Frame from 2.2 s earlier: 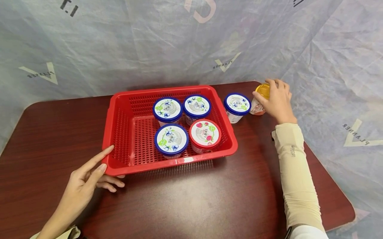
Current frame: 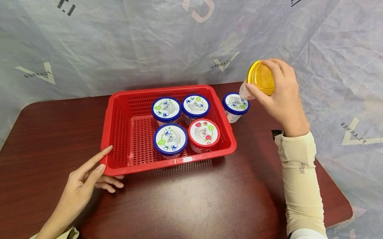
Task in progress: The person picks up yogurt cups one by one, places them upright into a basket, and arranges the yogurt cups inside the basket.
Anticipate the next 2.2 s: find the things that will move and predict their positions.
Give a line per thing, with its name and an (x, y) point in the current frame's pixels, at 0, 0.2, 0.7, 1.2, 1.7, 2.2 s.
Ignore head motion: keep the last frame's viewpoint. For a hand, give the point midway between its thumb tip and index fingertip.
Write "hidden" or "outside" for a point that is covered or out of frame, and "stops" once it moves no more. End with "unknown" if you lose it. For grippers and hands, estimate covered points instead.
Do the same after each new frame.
yogurt cup with yellow lid: (257, 80) (254, 81) (245, 84) (240, 87) (226, 94) hidden
right hand: (255, 74) (251, 76) (242, 81) (236, 85) (225, 92) unknown

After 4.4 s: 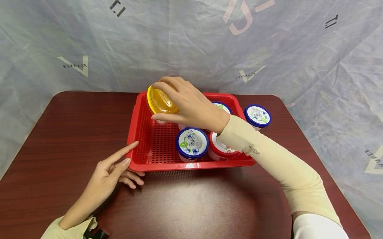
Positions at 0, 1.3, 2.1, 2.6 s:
yogurt cup with yellow lid: (162, 102) (159, 110) (162, 114) (162, 114)
right hand: (152, 102) (150, 103) (166, 106) unknown

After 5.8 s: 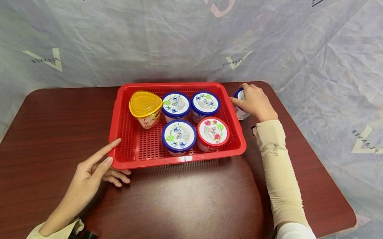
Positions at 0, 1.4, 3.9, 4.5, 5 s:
yogurt cup with blue-rimmed lid: (243, 104) (248, 95) (238, 97) (234, 98) (230, 101)
right hand: (237, 94) (243, 83) (230, 87) (226, 90) (222, 94)

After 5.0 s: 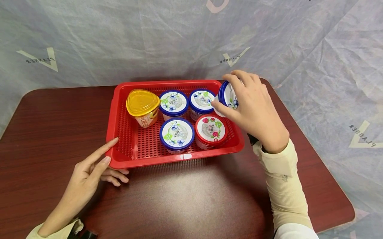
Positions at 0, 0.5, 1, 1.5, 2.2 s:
yogurt cup with blue-rimmed lid: (227, 98) (225, 100) (221, 101) (214, 104) (198, 112)
right hand: (219, 91) (215, 92) (210, 95) (203, 98) (189, 106)

